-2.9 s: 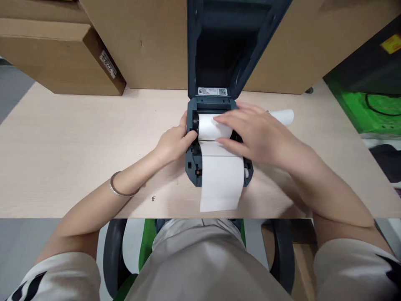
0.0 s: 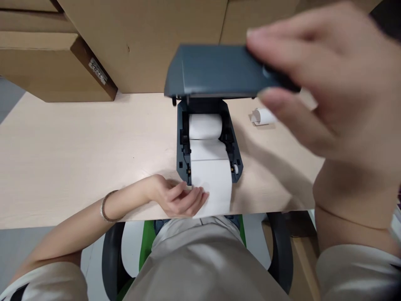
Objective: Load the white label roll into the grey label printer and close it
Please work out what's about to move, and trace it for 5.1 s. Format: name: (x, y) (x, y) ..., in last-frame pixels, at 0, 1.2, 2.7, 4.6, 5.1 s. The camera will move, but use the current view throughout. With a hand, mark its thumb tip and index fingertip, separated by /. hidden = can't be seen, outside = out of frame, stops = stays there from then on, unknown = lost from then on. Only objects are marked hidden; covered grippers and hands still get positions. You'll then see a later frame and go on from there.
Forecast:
grey label printer's hinged lid: (222, 71) (210, 134) (210, 129) (211, 32) (211, 27)
left hand: (193, 193)/(197, 204) (192, 202)/(204, 168) (214, 184)/(241, 142) (202, 70)/(197, 42) (183, 137)/(177, 113)
right hand: (268, 95)/(244, 37) (237, 188)/(238, 162) (241, 192)/(235, 158) (237, 191)/(219, 171) (203, 137)/(203, 120)

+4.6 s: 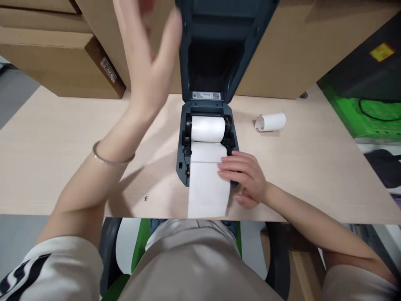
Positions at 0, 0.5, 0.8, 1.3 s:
large white label roll: (208, 129) (207, 129) (207, 124) (259, 97)
left hand: (208, 73)/(206, 46) (185, 138)/(182, 114) stops
right hand: (236, 196)/(218, 174) (206, 140)/(207, 122) (208, 137)/(204, 114) (253, 114)/(258, 89)

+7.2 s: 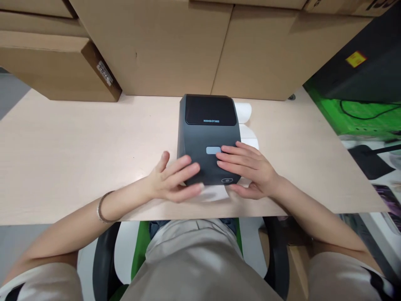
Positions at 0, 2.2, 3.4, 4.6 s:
grey label printer's hinged lid: (210, 136) hidden (214, 30) (215, 32)
small white paper roll: hidden hidden (204, 136) (235, 108)
left hand: (196, 188)/(205, 177) (192, 185)/(201, 182) (188, 219)/(195, 225) (186, 134)/(182, 114)

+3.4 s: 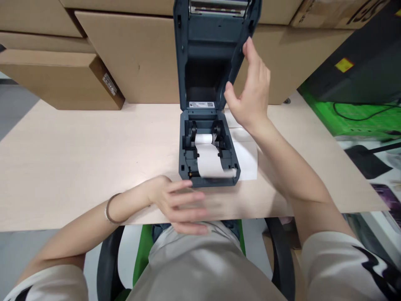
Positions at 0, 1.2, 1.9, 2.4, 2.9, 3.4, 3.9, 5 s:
large white label roll: (232, 120) (232, 120) (232, 120) (238, 120) (290, 107) (204, 129) (204, 133) (205, 133)
small white paper roll: (204, 140) (231, 115) (263, 127) stops
left hand: (190, 221)/(197, 226) (187, 138)/(183, 120) (185, 138)/(180, 121) (185, 139)/(181, 121) (185, 139)/(181, 120) (184, 139)/(179, 120) (185, 140)/(179, 122) (184, 139)/(182, 124)
right hand: (231, 85)/(237, 37) (230, 118)/(227, 113) (264, 123)/(260, 114) (239, 130)/(231, 113) (285, 135)/(283, 97) (217, 142)/(204, 124) (206, 142)/(198, 127) (201, 194)/(195, 170)

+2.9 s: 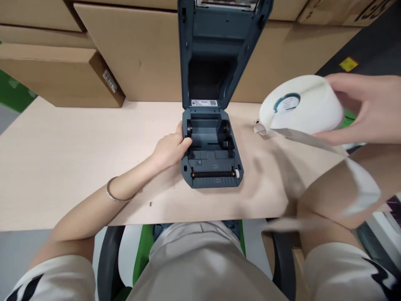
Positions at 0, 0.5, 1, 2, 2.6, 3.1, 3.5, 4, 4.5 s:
grey label printer's hinged lid: (216, 46) (216, 46) (216, 46) (216, 46) (216, 46) (215, 81) (215, 106) (214, 135) (215, 138)
large white label roll: (301, 106) (209, 129) (208, 132) stops
left hand: (188, 138)/(183, 119) (187, 138)/(181, 119) (187, 139)/(181, 121) (186, 138)/(184, 123) (183, 129)/(174, 112) (198, 199)/(204, 201) (201, 198)/(206, 204) (192, 190)/(196, 205) (195, 192)/(209, 173)
right hand: (291, 135)/(289, 96) (220, 142)/(207, 123) (209, 142)/(201, 126) (204, 194)/(198, 170) (208, 200)/(199, 177) unknown

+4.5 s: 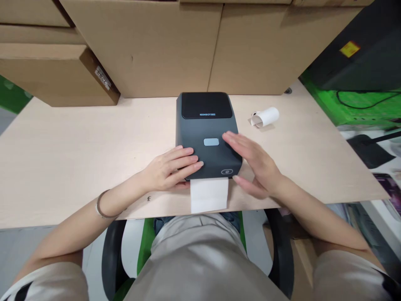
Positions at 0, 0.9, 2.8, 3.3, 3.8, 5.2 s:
grey label printer's hinged lid: (208, 131) (208, 132) hidden (204, 42) stops
large white label roll: (203, 127) (203, 127) (203, 127) (203, 127) (200, 128) (230, 106)
left hand: (190, 185)/(202, 165) (197, 186)/(202, 163) (181, 200)/(187, 188) (178, 154)/(185, 138) (182, 151)/(186, 144) (185, 151)/(185, 143)
right hand: (233, 177)/(228, 145) (237, 171)/(224, 153) unknown

